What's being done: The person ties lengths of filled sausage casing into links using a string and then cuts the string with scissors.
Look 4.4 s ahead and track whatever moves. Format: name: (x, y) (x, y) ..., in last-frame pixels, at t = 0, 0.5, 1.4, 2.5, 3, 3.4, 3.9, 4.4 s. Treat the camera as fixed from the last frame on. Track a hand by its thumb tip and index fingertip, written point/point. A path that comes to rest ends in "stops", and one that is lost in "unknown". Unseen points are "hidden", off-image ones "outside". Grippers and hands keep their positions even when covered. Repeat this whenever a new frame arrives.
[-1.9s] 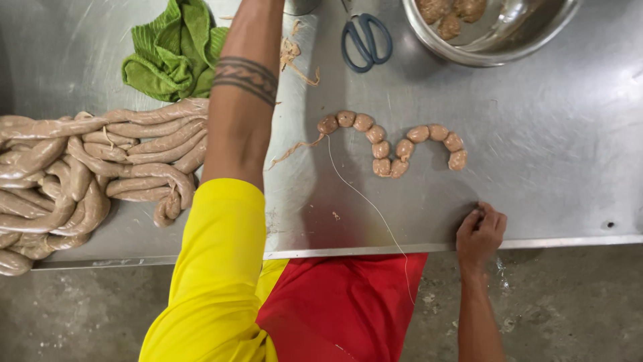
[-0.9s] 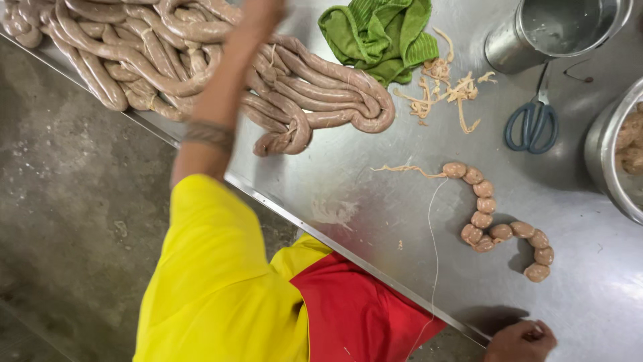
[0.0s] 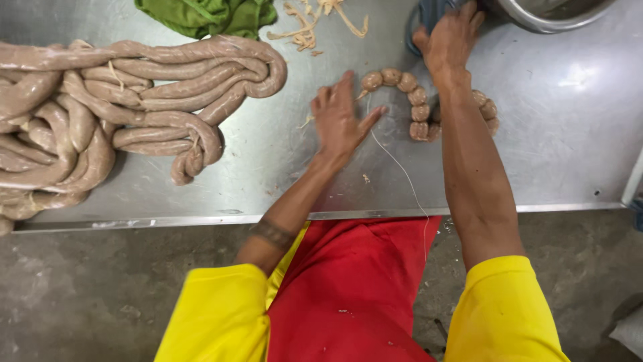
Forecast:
blue-handled scissors: (427, 18) (373, 165) (466, 197) hidden (550, 135) stops
chain of tied sausage links: (422, 129) (422, 129) (422, 129) (145, 35) hidden hidden hidden hidden
green cloth: (209, 15) (209, 15) (209, 15) (209, 15) (209, 15) (218, 21) (274, 194) (485, 150)
white string: (405, 173) (405, 173) (405, 173) (405, 173) (334, 201) (397, 205) (463, 210) (480, 202)
thin strip of empty casing: (306, 122) (341, 111) hidden (388, 57) stops
left hand: (379, 113)/(349, 79) (337, 112)/(329, 112) outside (155, 42)/outside (205, 21)/outside (223, 2)/outside (288, 236)/(281, 196) (464, 184)/(480, 162)
right hand: (423, 29)/(451, 10) (401, 168)/(363, 180) (463, 213)/(466, 209) (505, 220)/(508, 222) (369, 229)/(371, 223) (494, 193)/(494, 193) (555, 233)/(550, 234) (560, 224)/(558, 224)

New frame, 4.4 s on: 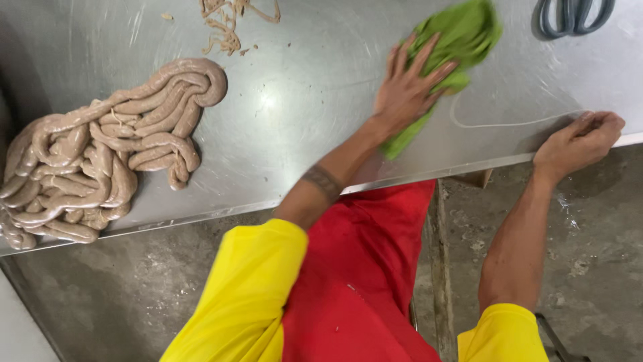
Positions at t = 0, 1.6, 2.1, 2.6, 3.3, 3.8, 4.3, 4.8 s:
green cloth: (452, 50) outside stops
long filled sausage casing: hidden hidden hidden hidden (331, 83) (320, 57) (319, 60) (324, 56)
white string: (497, 125) (487, 84) (517, 73) stops
left hand: (442, 99)/(453, 68) (63, 102)/(38, 115) unknown
right hand: (592, 121)/(590, 123) (491, 77)/(500, 73) (500, 66)/(503, 59) (412, 79)/(417, 67) (405, 95)/(430, 88) (437, 99)/(444, 76) (408, 150)/(406, 141) (386, 150)/(388, 151)

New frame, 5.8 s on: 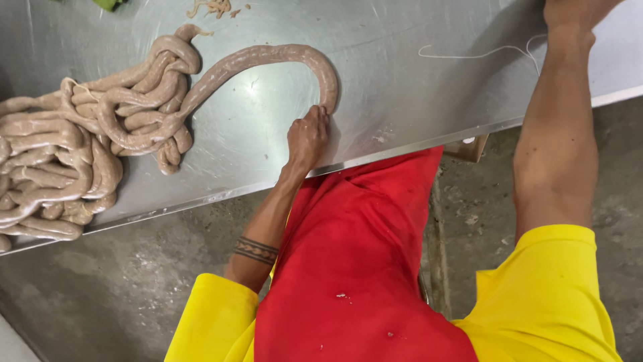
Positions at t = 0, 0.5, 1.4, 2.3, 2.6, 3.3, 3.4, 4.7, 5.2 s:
blue-handled scissors: hidden hidden (277, 158) outside outside outside outside hidden hidden
long filled sausage casing: (263, 54) (257, 65) (240, 62) (247, 48) (236, 58) (218, 76) (208, 74) (234, 60) (250, 61)
white string: (497, 49) (497, 49) (497, 49) (497, 49) (497, 49) (381, 187) (381, 188) (334, 149) (348, 154)
left hand: (324, 110)/(321, 119) (326, 114)/(321, 123) (287, 141)/(289, 147) (281, 78)/(267, 58) (297, 110)/(285, 96) (299, 142)/(315, 147) (306, 154)/(321, 161) (304, 136)/(306, 130) (314, 136)/(315, 144)

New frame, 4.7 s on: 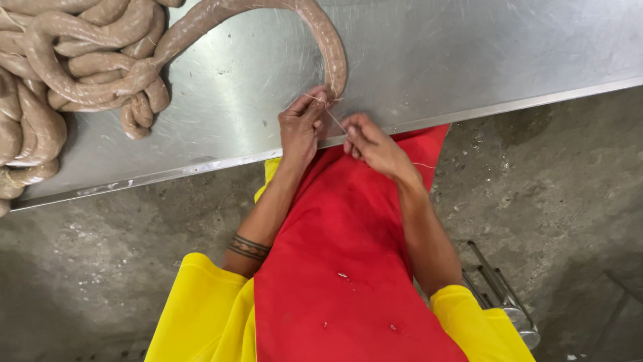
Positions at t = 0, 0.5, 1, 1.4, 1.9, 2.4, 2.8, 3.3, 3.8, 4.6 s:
long filled sausage casing: (256, 3) (267, 8) (262, 9) (266, 0) (268, 6) (270, 9) (263, 2) (268, 6) (258, 12) (261, 10)
white string: (337, 122) (356, 127) (384, 115) (359, 122) (376, 118) (387, 107) (372, 120) (387, 95) (387, 135) (335, 133)
left hand: (326, 107)/(327, 100) (329, 107)/(328, 115) (314, 110)/(310, 107) (316, 121)/(323, 102) (322, 94)/(325, 104) (310, 85)/(312, 91) (296, 86)/(306, 91) (305, 86)/(313, 97) (308, 84)/(305, 87) (305, 125)/(313, 117)
right hand: (350, 130)/(343, 130) (381, 154)/(371, 154) (429, 133)/(420, 135) (365, 133)/(355, 135) (408, 129)/(406, 102) (446, 122)/(433, 121) (471, 168)/(477, 153) (424, 123)/(438, 85) (462, 196)/(453, 188) (361, 149)/(363, 151)

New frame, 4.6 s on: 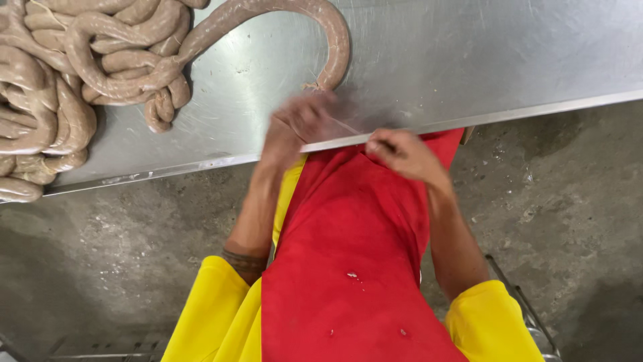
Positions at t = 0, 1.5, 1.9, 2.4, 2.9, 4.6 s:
long filled sausage casing: (276, 3) (270, 13) (291, 12) (275, 10) (284, 11) (297, 43)
white string: (344, 126) (380, 133) (331, 125) (353, 128) (381, 129) (397, 136)
left hand: (315, 118)/(323, 110) (321, 103)/(313, 109) (343, 147)/(357, 143) (325, 114)/(323, 115) (325, 108)/(323, 109) (363, 112)/(364, 114)
right hand: (371, 145)/(372, 147) (442, 152)/(432, 144) (373, 143)/(365, 127) (391, 139)/(380, 132) (436, 133)/(430, 128) unknown

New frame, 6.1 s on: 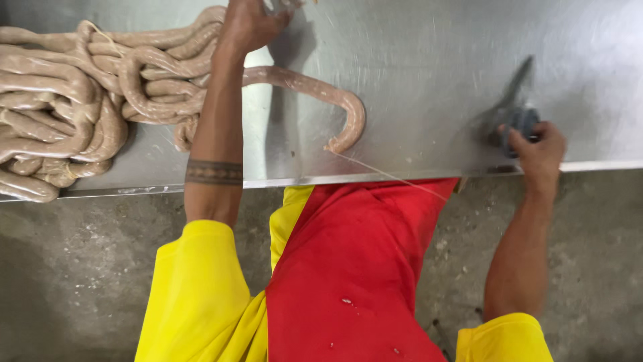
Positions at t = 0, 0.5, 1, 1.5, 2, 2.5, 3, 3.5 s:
blue-handled scissors: (520, 116) (632, 79) stops
long filled sausage casing: (296, 82) (287, 81) (333, 131) (379, 85) (353, 69) (372, 89) (334, 101) (316, 93)
white string: (390, 176) (390, 176) (390, 176) (390, 176) (390, 176) (390, 176) (469, 114) (482, 173)
right hand: (511, 132)/(526, 139) (386, 107)/(404, 98) (444, 119)/(445, 106) (497, 104)/(519, 80) (408, 97)/(403, 76) (461, 89)/(482, 60) (505, 128)/(547, 104) (538, 302)/(548, 297)

